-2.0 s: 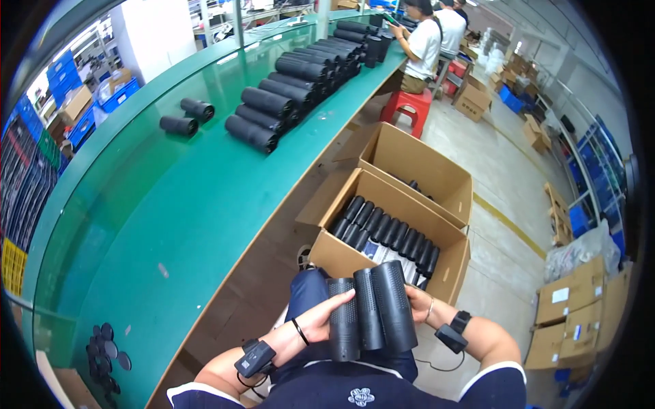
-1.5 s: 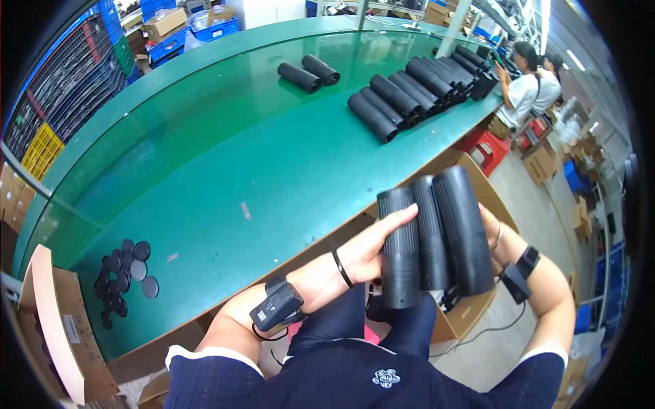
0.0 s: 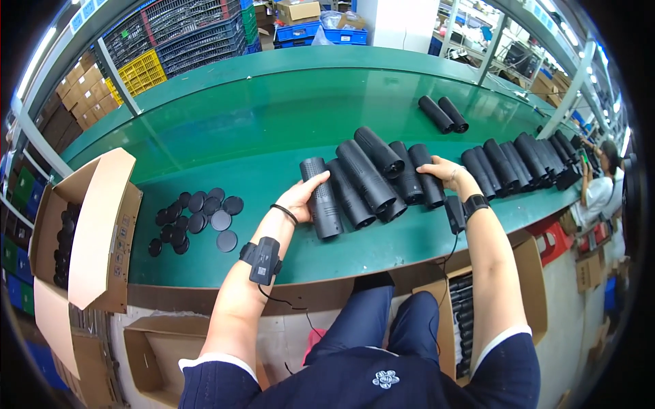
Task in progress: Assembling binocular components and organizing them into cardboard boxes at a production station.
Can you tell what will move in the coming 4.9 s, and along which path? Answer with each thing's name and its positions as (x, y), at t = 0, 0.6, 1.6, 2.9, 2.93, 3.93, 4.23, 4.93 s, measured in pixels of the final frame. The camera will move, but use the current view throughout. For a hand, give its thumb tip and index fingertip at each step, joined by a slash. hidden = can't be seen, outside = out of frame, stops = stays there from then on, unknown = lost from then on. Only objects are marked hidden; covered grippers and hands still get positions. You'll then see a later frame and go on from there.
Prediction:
black ribbed tube: (321, 198) (309, 205) (320, 169) (438, 108) (433, 109) (420, 106) stops
black ribbed tube: (379, 151) (376, 144) (376, 144) (376, 144) (376, 144) (368, 149) (364, 148) (384, 107)
black ribbed tube: (350, 196) (326, 198) (326, 198) (326, 198) (326, 198) (326, 198) (326, 198) (315, 192)
black ribbed tube: (365, 177) (348, 193) stops
black ribbed tube: (390, 206) (378, 190) stops
left hand: (328, 174)/(329, 182) (324, 225)/(306, 181) (293, 197)/(288, 187) outside outside (386, 168)/(359, 121) (387, 173)/(373, 130) (321, 175)/(292, 150)
right hand: (416, 164)/(422, 161) (419, 174)/(416, 167) (375, 334)/(370, 331) (449, 131)/(450, 110) (443, 126)/(445, 107) (381, 156)/(366, 123) (391, 161)/(376, 139) (385, 115)/(390, 98)

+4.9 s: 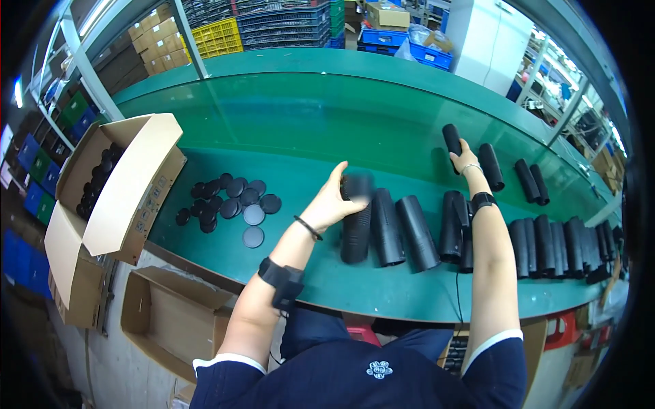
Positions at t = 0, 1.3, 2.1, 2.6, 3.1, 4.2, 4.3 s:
black ribbed tube: (452, 146) (494, 162) stops
black ribbed tube: (356, 219) (376, 138) (336, 164) (330, 166) (392, 122) (440, 137) (440, 137)
black ribbed tube: (387, 227) (387, 227) (387, 227) (387, 227) (387, 227) (357, 174) (371, 165)
left hand: (367, 204)/(347, 167) (362, 136)/(343, 127) (351, 168)/(337, 126) (345, 162)/(340, 140) (372, 164)/(347, 152) (350, 169)/(352, 142) (380, 177)/(363, 139)
right hand: (451, 154)/(460, 137) (404, 166)/(407, 126) (360, 147)/(351, 132) (350, 152)/(342, 138) (401, 158)/(413, 122) (365, 218)/(363, 157) (373, 204)/(380, 148)

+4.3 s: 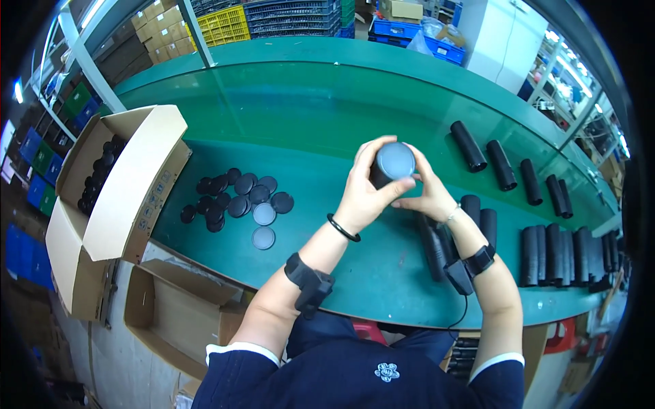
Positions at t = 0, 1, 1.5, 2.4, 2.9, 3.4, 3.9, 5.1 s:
black ribbed tube: (393, 167) (457, 133) (417, 128) (407, 129) stops
black ribbed tube: (434, 245) (437, 239) (346, 168) (339, 166) (394, 121) stops
black ribbed tube: (470, 213) (470, 213) (470, 213) (470, 213) (470, 213) (425, 213) (362, 214) (306, 113)
left hand: (405, 182)/(388, 140) (440, 200)/(415, 187) (349, 191)/(350, 148) (295, 154)/(312, 138) (315, 165)/(311, 155) (371, 193)/(373, 183) (369, 238)/(368, 189) (290, 166)/(286, 156)
right hand: (394, 208)/(402, 148) (448, 153)/(467, 125) (411, 135)/(426, 120) (354, 197)/(346, 146) (368, 139)/(377, 119) (424, 223)/(445, 174) (379, 209)/(369, 192) (321, 129)/(332, 109)

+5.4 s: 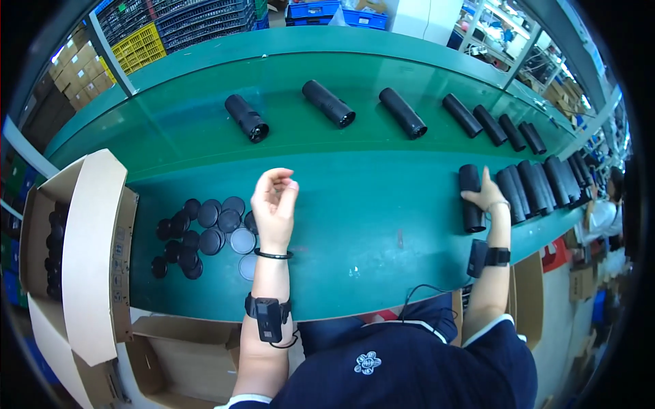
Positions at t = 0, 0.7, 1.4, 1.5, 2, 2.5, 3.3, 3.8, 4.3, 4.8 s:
black ribbed tube: (472, 198) (332, 231) (246, 153) (220, 142) (206, 127) stops
bunch of black ribbed tubes: hidden hidden hidden hidden hidden (471, 298) (471, 298) (439, 305) (452, 304) (473, 297)
left hand: (294, 185)/(290, 174) (349, 257)/(324, 199) (203, 200)/(199, 189) (217, 197)/(208, 189) (257, 190)/(255, 186) (301, 205)/(302, 202) (485, 300)/(484, 302) (445, 297)/(441, 283) (460, 300)/(451, 303) (480, 291)/(477, 284)
right hand: (460, 191)/(482, 161) (349, 211)/(334, 200) (266, 187)/(265, 135) (235, 162)/(236, 125) (252, 162)/(243, 140) (519, 338)/(520, 332) (461, 331)/(463, 328) (435, 313)/(436, 320) (450, 309)/(448, 307) (475, 304)/(474, 309)

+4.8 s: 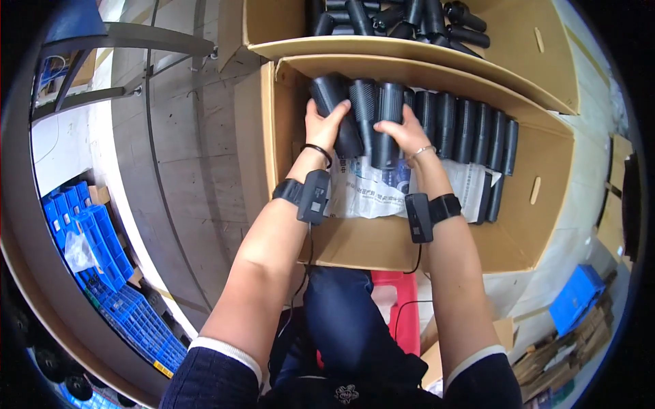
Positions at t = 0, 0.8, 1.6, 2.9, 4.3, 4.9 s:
bunch of black ribbed tubes: (358, 123) (362, 126) (372, 172) outside (198, 388) outside
black tube with pale interior: hidden hidden (415, 157) outside (171, 390) outside
left hand: (349, 105)/(332, 96) (341, 104)/(334, 107) (359, 169)/(341, 134) outside outside outside
right hand: (379, 125)/(394, 107) (382, 127)/(414, 107) (416, 185)/(415, 129) outside (169, 403)/(141, 376) outside

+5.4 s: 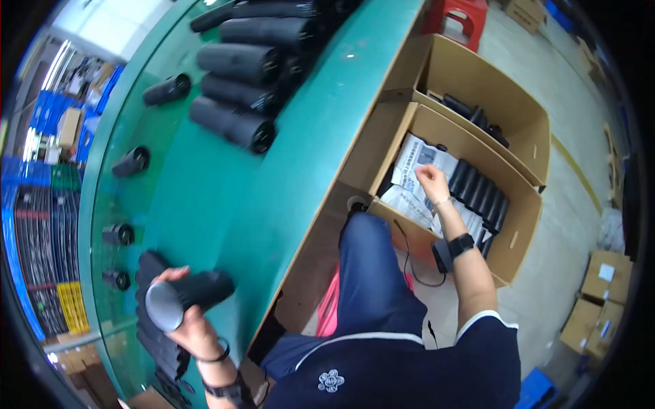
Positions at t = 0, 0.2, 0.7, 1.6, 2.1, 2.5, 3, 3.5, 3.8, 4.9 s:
black tube with pale interior: (189, 296) (176, 294) (161, 295) outside outside outside outside (193, 397) (177, 390) (184, 399)
round black cap: hidden hidden hidden (242, 300) (192, 352) (172, 372) (157, 387) (166, 380) (155, 359) (173, 398)
left hand: (196, 309)/(165, 271) (152, 304)/(144, 274) (117, 279)/(130, 266) outside/(190, 392) outside outside outside/(169, 406) (201, 406)/(170, 377) (172, 395)/(149, 371) (195, 393)/(162, 380)
right hand: (417, 173)/(417, 172) (421, 175)/(420, 176) (438, 153)/(440, 154) (269, 314)/(277, 291) (167, 376)/(163, 373) (157, 344)/(155, 339) (151, 386)/(145, 379) (161, 386)/(152, 365) (147, 368)/(142, 342) (192, 401)/(159, 396)

